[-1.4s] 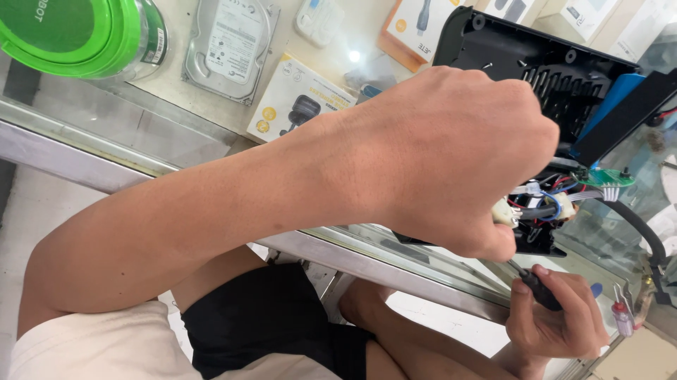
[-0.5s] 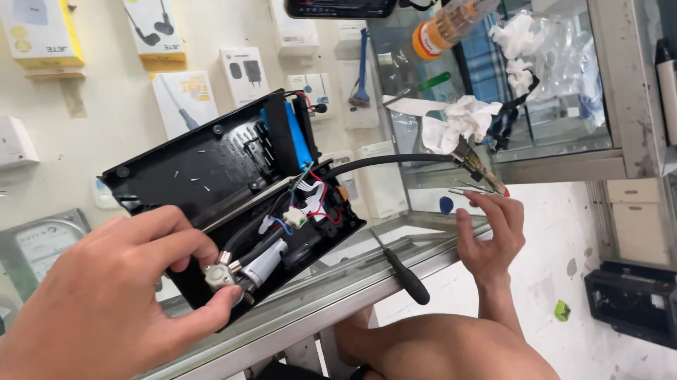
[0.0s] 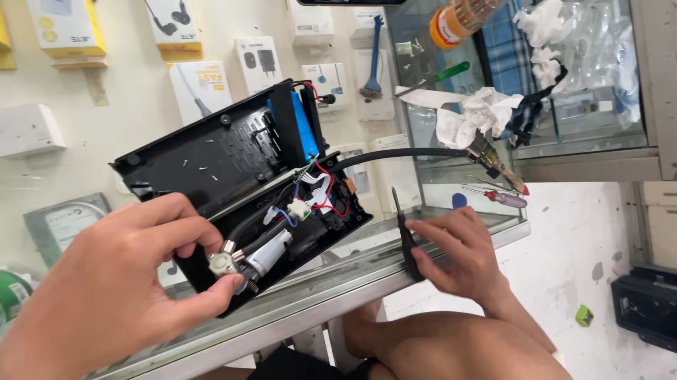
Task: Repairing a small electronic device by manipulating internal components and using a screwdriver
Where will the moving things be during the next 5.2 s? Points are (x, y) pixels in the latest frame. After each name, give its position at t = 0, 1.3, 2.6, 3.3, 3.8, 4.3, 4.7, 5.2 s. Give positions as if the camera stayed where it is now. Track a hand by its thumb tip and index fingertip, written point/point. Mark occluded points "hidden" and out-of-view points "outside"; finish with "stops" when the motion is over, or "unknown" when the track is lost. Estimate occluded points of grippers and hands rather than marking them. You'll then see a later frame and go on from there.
black-handled screwdriver: (406, 237) (395, 219) stops
curved metal tweezers: (487, 188) (489, 189) (466, 225) (338, 280) (414, 58) (376, 41) (361, 133) (338, 265)
pump and motor assembly with hoses: (237, 264) (231, 259) (240, 270) (220, 281) (237, 269) (238, 269) (236, 269) (230, 274)
left hand: (232, 280)/(210, 265) (229, 274)/(206, 261) (257, 272)/(213, 283) (241, 268)/(191, 287) (257, 263)/(207, 288) (256, 263)/(209, 286) (256, 265)/(211, 288) (251, 267)/(198, 289)
right hand: (413, 246)/(410, 223) (484, 198)/(494, 180) (441, 230)/(457, 223) (325, 282)/(321, 276) (392, 58)/(382, 10) (363, 40)/outside (379, 175)/(376, 171) (336, 268)/(332, 261)

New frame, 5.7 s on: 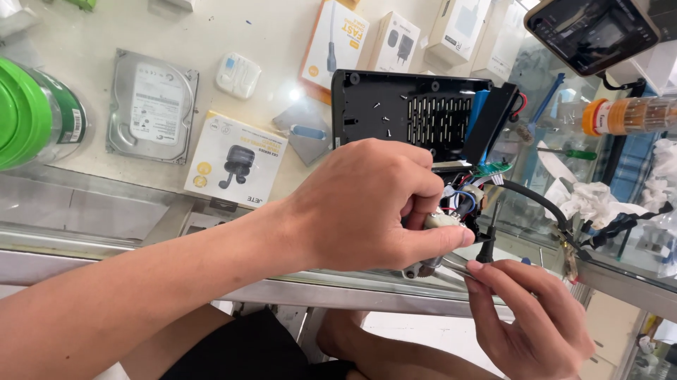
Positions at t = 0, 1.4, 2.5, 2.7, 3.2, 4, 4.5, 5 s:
curved metal tweezers: (463, 270) (461, 276) (468, 270) (466, 269) (462, 266) (478, 264) (549, 273) (642, 266)
pump and motor assembly with hoses: (438, 234) (430, 230) (426, 219) (428, 219) (432, 217) (432, 216) (438, 216) (428, 221)
left hand: (464, 236)/(396, 230) (455, 228)/(393, 230) (456, 210)/(381, 214) (458, 210)/(381, 214) (461, 213)/(389, 224) (462, 212)/(384, 219) (465, 218)/(393, 228) (433, 223)/(389, 213)
right hand: (478, 267)/(478, 268) (474, 269)/(481, 266) (484, 266)/(489, 272) (484, 268)/(489, 274) (478, 266)/(483, 270) (474, 259)/(483, 252) (533, 270)/(550, 264) (620, 242)/(625, 239)

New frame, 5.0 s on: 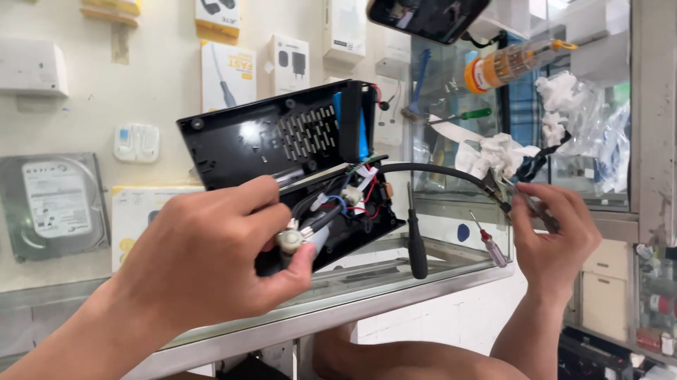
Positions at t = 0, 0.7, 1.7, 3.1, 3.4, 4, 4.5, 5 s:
black-handled screwdriver: (416, 236) (416, 236) (416, 236) (499, 289) (474, 292) (414, 299) (388, 281) (387, 279)
curved metal tweezers: (537, 209) (523, 174) (470, 222) (453, 225) stops
pump and motor assembly with hoses: (298, 244) (296, 243) (302, 244) (296, 252) (294, 253) (276, 258) (280, 253) (284, 248)
left hand: (303, 244)/(256, 250) (295, 243)/(251, 248) (314, 249)/(265, 260) (323, 248)/(257, 262) (318, 249)/(263, 262) (291, 257)/(232, 267) (301, 260)/(236, 259) (296, 256)/(250, 250)
right hand: (520, 190)/(521, 187) (516, 173)/(511, 165) (472, 224)/(465, 216) (502, 294)/(517, 285) unknown

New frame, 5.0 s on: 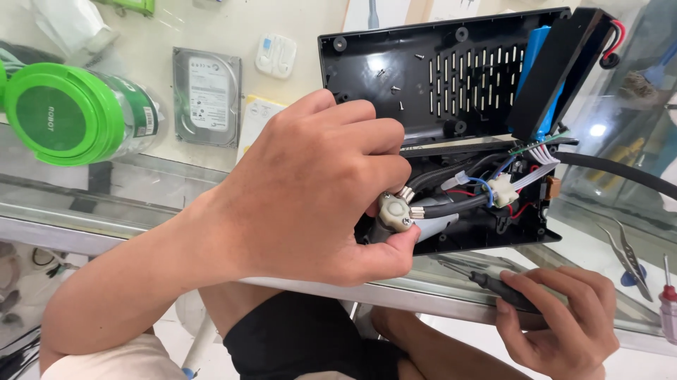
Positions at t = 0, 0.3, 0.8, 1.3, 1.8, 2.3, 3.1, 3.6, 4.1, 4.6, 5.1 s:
black-handled screwdriver: (497, 286) (500, 285) (513, 286) (531, 286) (524, 289) (526, 291) (543, 286) (501, 287) (473, 288) (635, 278) (652, 305)
pump and motor assembly with hoses: (400, 217) (404, 214) (420, 212) (424, 209) (421, 213) (417, 211) (444, 201) (462, 200) (457, 201) (437, 200) (427, 201)
left hand: (412, 231)/(362, 205) (415, 218)/(366, 197) (414, 183)/(374, 177) (418, 177)/(378, 174) (418, 185)/(377, 178) (410, 179)/(373, 177) (454, 154)/(404, 163) (488, 152)/(414, 162) (481, 152)/(411, 161) (446, 157)/(400, 162) (428, 154)/(396, 168)
right hand: (508, 292)/(510, 277) (508, 291)/(510, 275) (516, 294)/(513, 275) (522, 295)/(517, 275) (515, 296)/(516, 279) (517, 296)/(516, 280) (505, 292)/(505, 268) unknown

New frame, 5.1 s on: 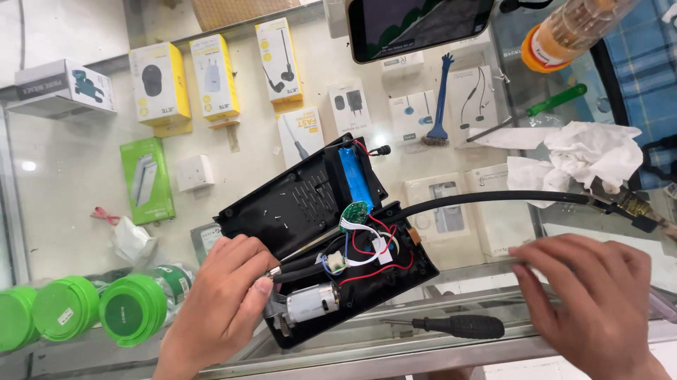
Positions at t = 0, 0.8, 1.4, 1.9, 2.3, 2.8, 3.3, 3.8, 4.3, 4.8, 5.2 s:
curved metal tweezers: (520, 260) (409, 311) (386, 319) (349, 309) (343, 302) stops
right hand: (513, 265)/(516, 256) (422, 313)/(423, 300) (410, 365)/(390, 310) (387, 368)/(363, 304) (383, 336)/(354, 294) (384, 314)/(352, 291) (384, 317)/(352, 292) (387, 317)/(353, 291) (380, 310)/(353, 294) stops

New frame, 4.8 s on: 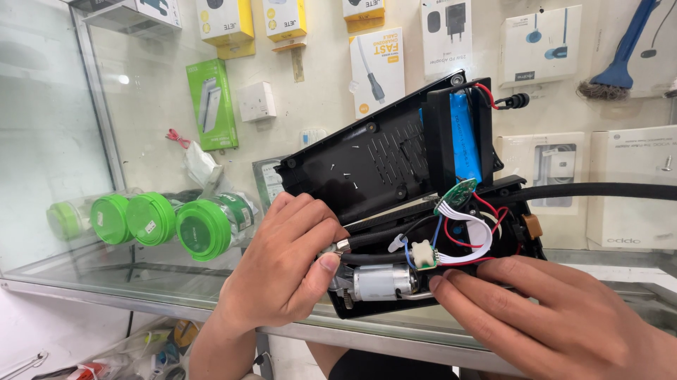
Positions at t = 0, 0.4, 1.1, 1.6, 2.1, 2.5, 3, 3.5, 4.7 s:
curved metal tweezers: (423, 296) (424, 300) (423, 299) (424, 296) (422, 288) (423, 292) (454, 289) (526, 297) outside
left hand: (332, 251)/(338, 247) (333, 251)/(339, 246) (332, 252)/(338, 246) (332, 252)/(339, 246) (334, 249)/(339, 246) (333, 251)/(339, 246) (333, 250)/(340, 246) (339, 248)/(343, 247) outside
right hand: (476, 322)/(440, 289) (477, 324)/(442, 291) (481, 324)/(442, 292) (475, 320)/(440, 289) (476, 374)/(441, 284) (471, 370)/(439, 287) (481, 337)/(470, 279) (549, 307)/(538, 276) outside

